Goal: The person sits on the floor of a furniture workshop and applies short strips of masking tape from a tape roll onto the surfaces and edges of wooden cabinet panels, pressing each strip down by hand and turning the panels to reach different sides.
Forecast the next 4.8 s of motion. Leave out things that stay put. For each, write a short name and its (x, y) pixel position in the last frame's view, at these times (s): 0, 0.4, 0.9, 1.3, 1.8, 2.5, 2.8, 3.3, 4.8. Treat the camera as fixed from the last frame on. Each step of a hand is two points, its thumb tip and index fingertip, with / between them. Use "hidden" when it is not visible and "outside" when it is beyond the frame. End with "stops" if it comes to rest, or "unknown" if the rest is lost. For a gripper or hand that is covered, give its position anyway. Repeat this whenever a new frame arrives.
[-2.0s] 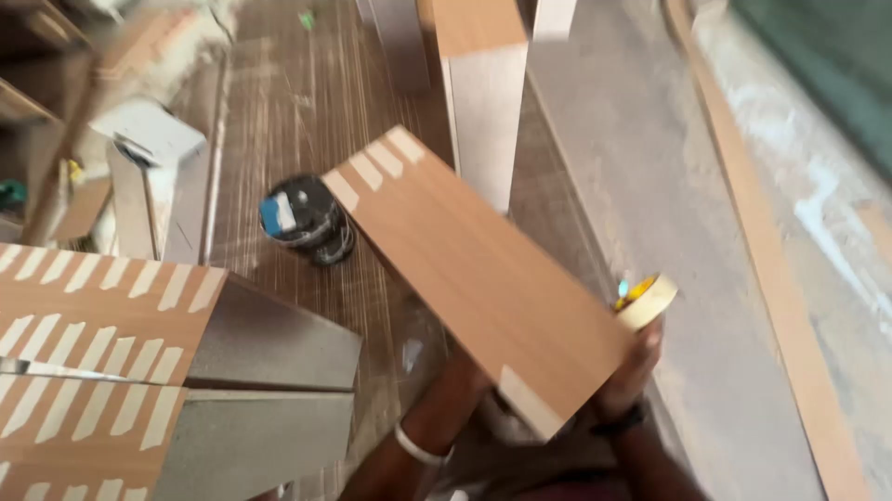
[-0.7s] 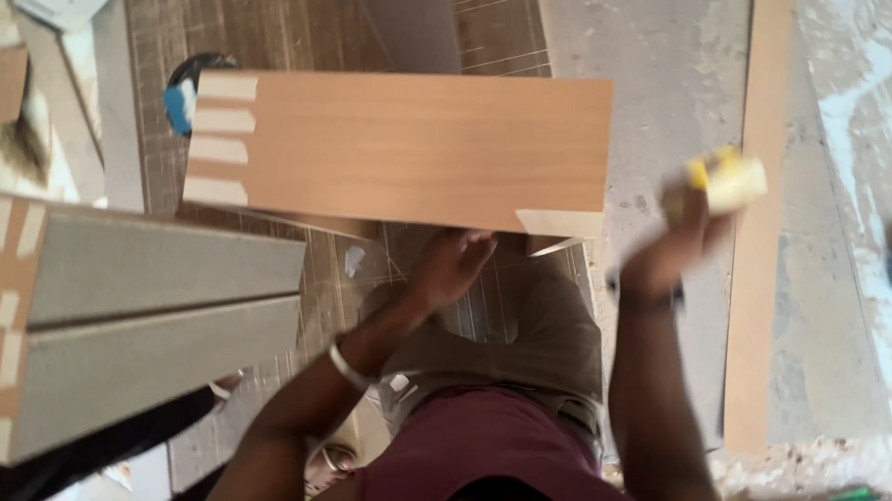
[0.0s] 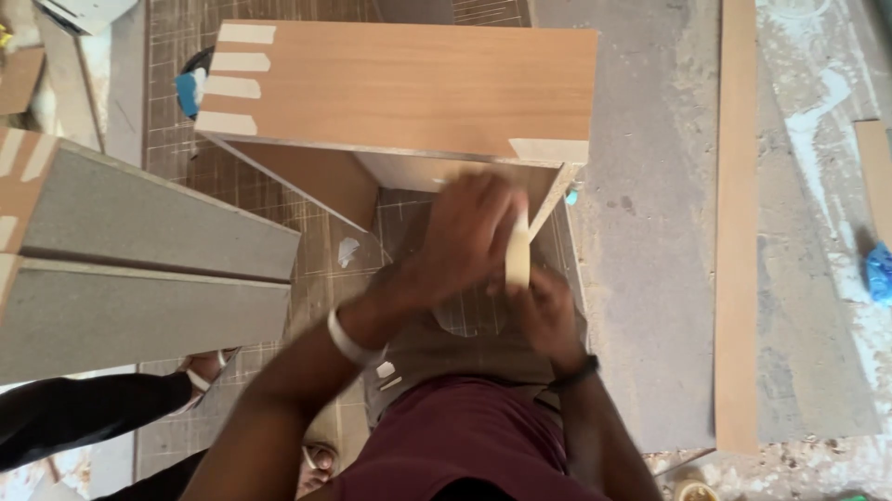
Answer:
wooden drawer box: (401, 95) (401, 95) (401, 95) (401, 95) (401, 95) (429, 93) (429, 90) (423, 105) (421, 98)
masking tape roll with yellow core: (517, 259) (502, 233) (507, 221) (498, 233) (487, 246) (655, 183) (683, 178) (669, 189) outside
left hand: (520, 213)/(519, 206) (521, 129)/(519, 125) (530, 137)/(523, 112) (540, 178)/(534, 137) (544, 163)/(541, 124) (552, 172)/(549, 139) (561, 171)/(559, 133) (552, 151)/(554, 130) (601, 87)/(594, 16)
right hand: (510, 270)/(498, 270) (510, 226)/(488, 246) (521, 216)/(495, 231) (522, 192)/(497, 203) (523, 224)/(511, 218) (637, 161)/(634, 175) (676, 155)/(673, 157) (651, 159)/(644, 165) (866, 454)/(880, 489)

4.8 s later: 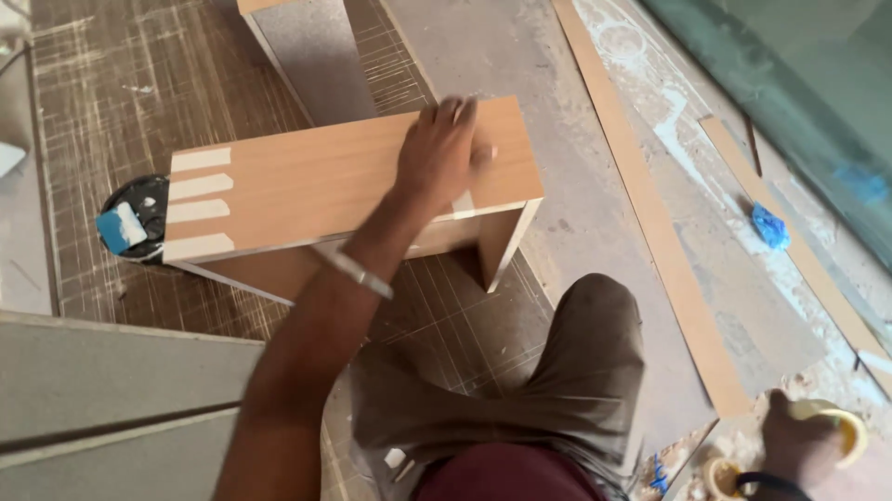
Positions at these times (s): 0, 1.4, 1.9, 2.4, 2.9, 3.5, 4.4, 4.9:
wooden drawer box: (355, 181) (449, 150) stops
masking tape roll with yellow core: (828, 433) (706, 248) (713, 243) (590, 271) (536, 270) (483, 255) (483, 244) (509, 267)
masking tape strip: hidden (686, 241) (585, 254) hidden hidden hidden hidden hidden
left hand: (492, 150)/(472, 102) (642, 260)/(632, 240) (570, 287)/(576, 274) (564, 275)/(559, 259) (531, 217)/(525, 206) (516, 197)/(525, 150) (510, 191)/(479, 133) (505, 231)/(497, 195)
right hand: (770, 390)/(790, 416) (701, 271)/(691, 263) (690, 249)/(683, 245) (581, 292)/(571, 274) (536, 269)/(516, 284) (503, 215)/(490, 224) (491, 230)/(472, 250) (500, 272)/(484, 267)

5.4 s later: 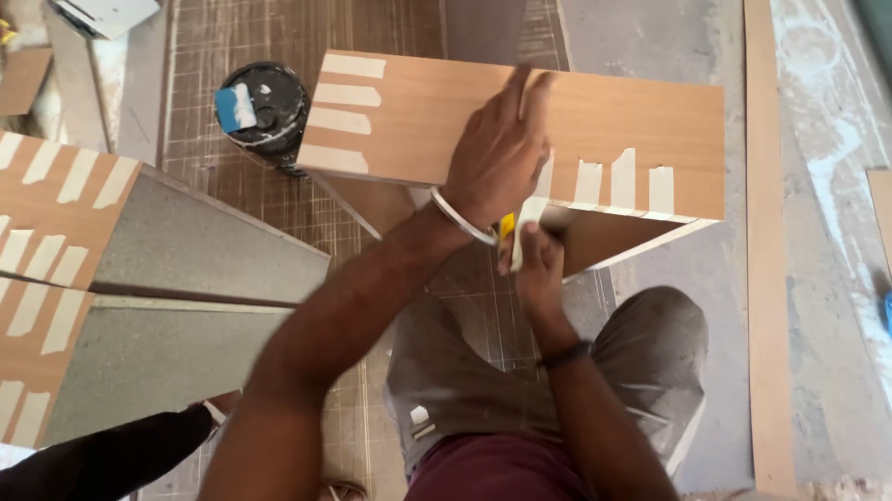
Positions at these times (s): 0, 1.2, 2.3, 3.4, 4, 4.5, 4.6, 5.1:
masking tape roll with yellow core: (520, 237) (502, 228) (385, 231) (423, 230) (405, 299) (551, 122) (547, 123) (538, 108)
left hand: (545, 153)/(545, 104) (535, 130)/(523, 116) (364, 163)/(365, 168) (435, 164)/(420, 138) (417, 185)/(428, 155) (377, 112)/(361, 102) (371, 114)/(359, 108) (344, 99)/(341, 83)
right hand: (533, 220)/(508, 238) (511, 215)/(485, 232) (378, 241)/(372, 244) (425, 229)/(409, 235) (412, 261)/(412, 290) (516, 154)/(533, 159) (506, 151)/(522, 145) (501, 138)/(510, 121)

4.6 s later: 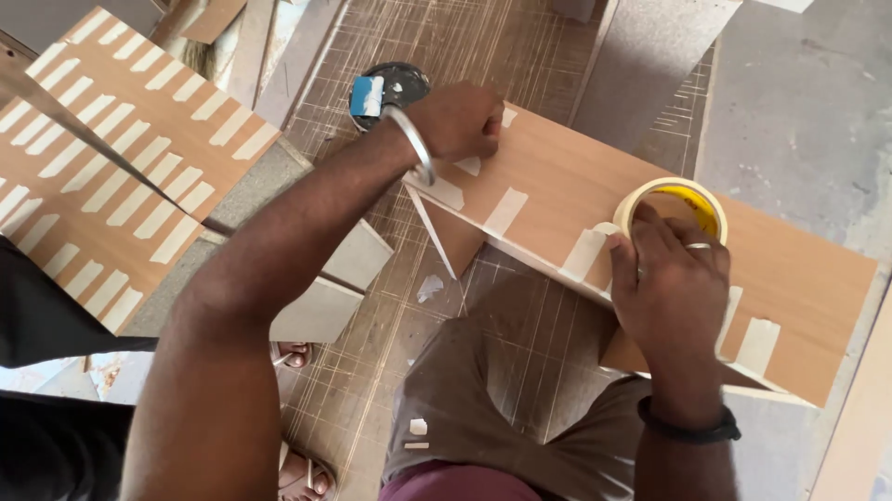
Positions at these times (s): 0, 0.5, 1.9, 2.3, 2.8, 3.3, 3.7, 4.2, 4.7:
masking tape roll with yellow core: (672, 225) (667, 206) (676, 207) (680, 208) (691, 196) (718, 195) (736, 211) (712, 194) (711, 192)
masking tape strip: (472, 154) (472, 154) (472, 154) (472, 154) (472, 154) (604, 141) hidden hidden hidden
masking tape strip: (484, 141) (484, 141) (484, 141) (484, 141) (484, 141) (484, 141) (484, 141) (518, 91) (536, 100)
left hand: (490, 150)/(481, 140) (468, 125)/(472, 109) (478, 80)/(484, 84) (512, 107)/(501, 97) (323, 72)/(313, 58) (512, 95)/(485, 73) (385, 116)/(368, 72) (507, 161)/(519, 61) (526, 151)/(542, 77)
right hand: (616, 237)/(635, 235) (615, 222)/(631, 207) (622, 220)/(636, 208) (628, 222)/(637, 211) (638, 217)/(644, 211) (659, 214)/(666, 222) (681, 227)/(687, 232) (656, 205)/(677, 220) (667, 199)/(684, 217)

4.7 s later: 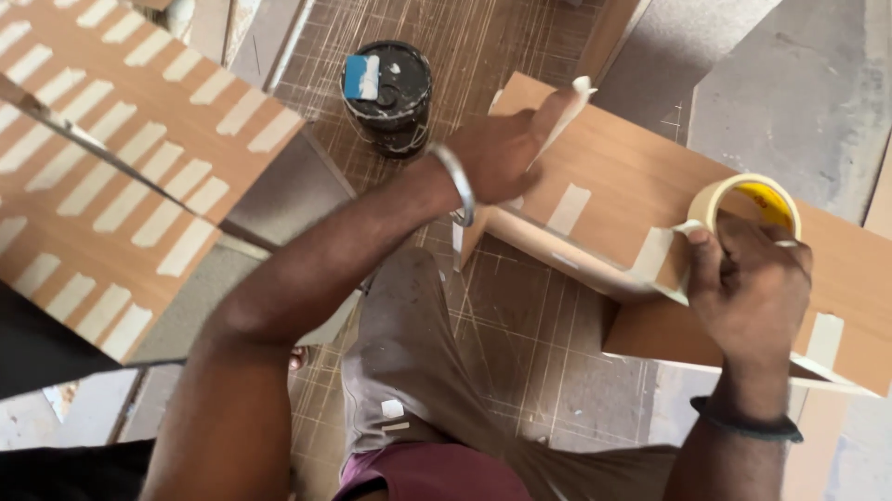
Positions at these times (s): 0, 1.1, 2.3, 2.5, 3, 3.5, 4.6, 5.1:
masking tape roll with yellow core: (746, 223) (752, 211) (751, 215) (750, 219) (764, 213) (765, 223) (655, 377) (605, 350)
masking tape strip: (569, 109) (410, 138) hidden hidden hidden hidden hidden hidden
masking tape strip: (477, 178) (477, 178) (477, 178) (477, 178) (450, 173) (433, 171) (481, 311) (451, 373)
left hand: (547, 162)/(574, 84) (420, 164)/(403, 135) (518, 162)/(519, 143) (456, 117)/(449, 83) (525, 171)/(535, 146) (407, 212)/(403, 186) (507, 345)/(486, 343) (490, 340)/(490, 329)
right hand: (699, 226)/(712, 245) (704, 222)/(712, 245) (699, 218)/(714, 248) (703, 222)/(716, 249) (711, 219)/(725, 255) (711, 233)/(724, 262) (652, 382)/(640, 363) (597, 361)/(584, 348)

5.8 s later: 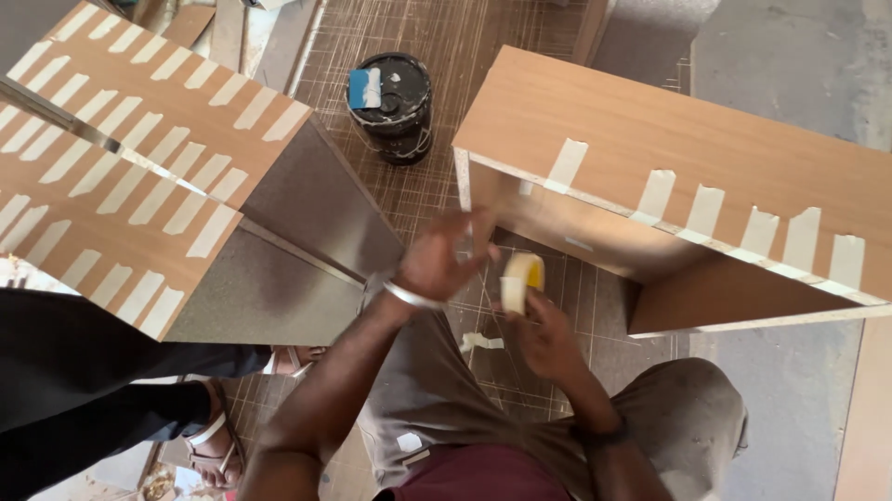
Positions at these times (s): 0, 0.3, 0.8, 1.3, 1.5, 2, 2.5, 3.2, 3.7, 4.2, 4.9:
masking tape roll with yellow core: (521, 284) (486, 268) (478, 220) (493, 227) (499, 230) (512, 236) (514, 215) (505, 217) (569, 246) (571, 250) (542, 236)
left hand: (488, 248)/(476, 204) (484, 284)/(487, 248) (502, 136)/(499, 132) (511, 183)/(525, 112) (501, 163)/(522, 121) (509, 170)/(522, 131) (550, 137)/(542, 132) (540, 156)/(557, 132) (561, 236)/(556, 226) (620, 161)/(611, 155) (600, 193)/(617, 167)
right hand: (512, 312)/(507, 292) (475, 299)/(470, 287) (463, 229)/(452, 233) (504, 181)/(488, 189) (501, 175)/(493, 186) (492, 246)/(490, 246) (501, 220)/(486, 223) (525, 193)/(514, 205) (546, 269)/(536, 253) (579, 240)/(547, 256) (565, 214)/(557, 217)

